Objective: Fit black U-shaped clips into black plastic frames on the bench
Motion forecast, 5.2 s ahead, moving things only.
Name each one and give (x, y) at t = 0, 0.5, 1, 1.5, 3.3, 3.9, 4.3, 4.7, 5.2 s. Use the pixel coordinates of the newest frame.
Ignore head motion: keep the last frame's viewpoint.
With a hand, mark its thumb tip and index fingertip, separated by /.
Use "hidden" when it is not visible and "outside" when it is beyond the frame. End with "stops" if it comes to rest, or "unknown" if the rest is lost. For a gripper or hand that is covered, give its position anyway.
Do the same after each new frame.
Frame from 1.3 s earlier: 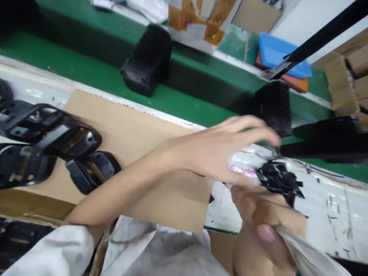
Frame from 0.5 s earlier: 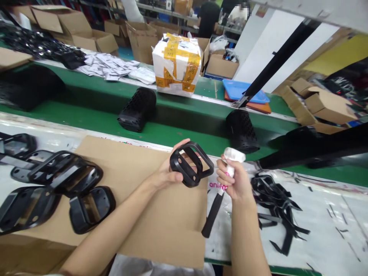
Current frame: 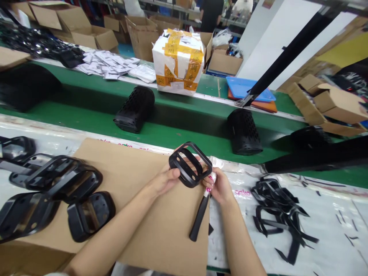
hammer with white-wrapped head and black grip: (205, 198) (205, 199) (204, 200) (204, 200) (205, 200) (206, 202) (208, 208) stops
black plastic frame with fitted handle: (190, 164) (187, 161) (189, 164) (195, 170) hidden hidden hidden hidden hidden
black slotted plastic frame: (53, 173) (53, 173) (53, 173) (53, 173) (49, 173) (129, 164) (190, 158) (188, 162) (194, 170)
black U-shaped clip: hidden hidden hidden hidden hidden hidden (254, 189) (223, 166) (237, 164)
left hand: (180, 170)/(189, 145) (175, 163)/(187, 143) (180, 169)/(190, 147) (187, 181)/(191, 149) (55, 162)/(59, 159) unknown
right hand: (208, 168)/(209, 167) (207, 168)/(209, 168) (207, 168)/(208, 167) (207, 167)/(206, 170) (204, 166)/(205, 169) (220, 171)/(223, 179) (264, 184)/(258, 184) (238, 158)/(231, 154) (207, 161)/(206, 159)

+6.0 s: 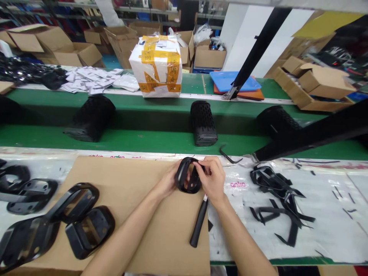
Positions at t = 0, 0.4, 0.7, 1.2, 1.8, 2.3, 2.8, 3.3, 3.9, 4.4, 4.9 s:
black slotted plastic frame: (189, 176) (186, 172) (187, 170) (188, 171) (186, 174) (186, 176) (178, 191) (175, 218) (184, 220) (192, 200) (179, 205)
left hand: (188, 165)/(188, 169) (181, 167)/(178, 164) (183, 159)/(182, 164) (183, 159)/(182, 165) (178, 154)/(180, 169) (184, 165)/(182, 166) (163, 176)/(168, 189) (154, 204)/(161, 213) (160, 226)/(170, 231) (170, 210)/(175, 218) (175, 212)/(172, 213)
right hand: (197, 163)/(197, 165) (195, 168)/(195, 152) (182, 173)/(189, 154) (182, 175)/(190, 154) (185, 180)/(187, 155) (185, 179)/(184, 156) (183, 195)/(171, 168) (171, 236)/(168, 187) (179, 238)/(185, 188) (192, 205)/(195, 171) (177, 222)/(176, 186)

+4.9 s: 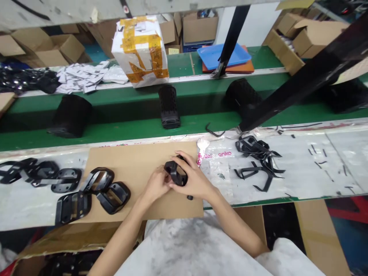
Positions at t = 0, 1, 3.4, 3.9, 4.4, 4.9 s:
hammer with white-wrapped head and black grip: (198, 165) (214, 172) (186, 160) (186, 160) (190, 168) (193, 175)
black slotted plastic frame: (176, 173) (171, 161) (162, 165) (176, 163) (176, 155) (176, 154)
left hand: (174, 179)/(172, 180) (164, 158)/(167, 149) (163, 161)/(166, 159) (165, 172)/(161, 162) (168, 156)/(169, 145) (169, 156)/(169, 146)
right hand: (174, 182)/(169, 157) (208, 167)/(206, 165) (176, 184)/(177, 176) (177, 167)/(184, 170) unknown

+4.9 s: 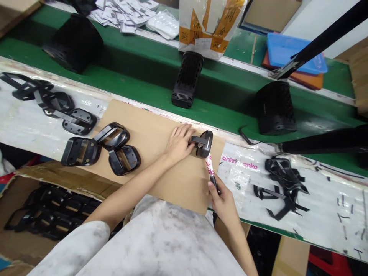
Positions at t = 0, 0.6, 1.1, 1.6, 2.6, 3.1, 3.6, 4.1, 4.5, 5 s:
hammer with white-wrapped head and black grip: (211, 172) (212, 173) (212, 174) (221, 174) (220, 172) (226, 169) (214, 168) (219, 169) (206, 172) (208, 171)
left hand: (192, 143)/(196, 132) (190, 142)/(196, 130) (191, 142)/(195, 130) (192, 140)/(196, 129) (192, 140)/(195, 129) (190, 136)/(195, 130) unknown
right hand: (209, 181)/(208, 172) (212, 180)/(210, 172) (216, 179)/(209, 174) (221, 183)/(221, 175) (219, 185)/(217, 178) (225, 177)/(226, 171) (215, 176)/(216, 170) (220, 181)/(218, 172) (206, 179)/(206, 170) unknown

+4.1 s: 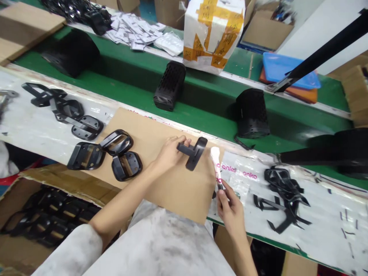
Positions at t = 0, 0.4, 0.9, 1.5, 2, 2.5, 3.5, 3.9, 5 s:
hammer with white-wrapped head and black grip: (219, 178) (206, 180) (208, 179) (210, 177) (212, 178) (216, 180) (206, 179) (212, 178) (218, 174)
right hand: (219, 189)/(218, 180) (206, 187)/(206, 177) unknown

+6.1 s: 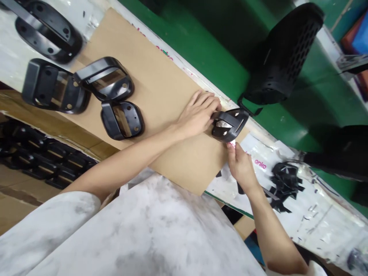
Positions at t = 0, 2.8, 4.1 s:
hammer with white-wrapped head and black grip: (232, 146) (241, 179) (241, 179)
black slotted plastic frame: (229, 124) (236, 148) (262, 158)
left hand: (210, 119)/(222, 109) (241, 149)/(248, 148) (246, 170)/(237, 173)
right hand: (228, 143)/(226, 151) (233, 178)/(269, 158) (229, 167)/(230, 172)

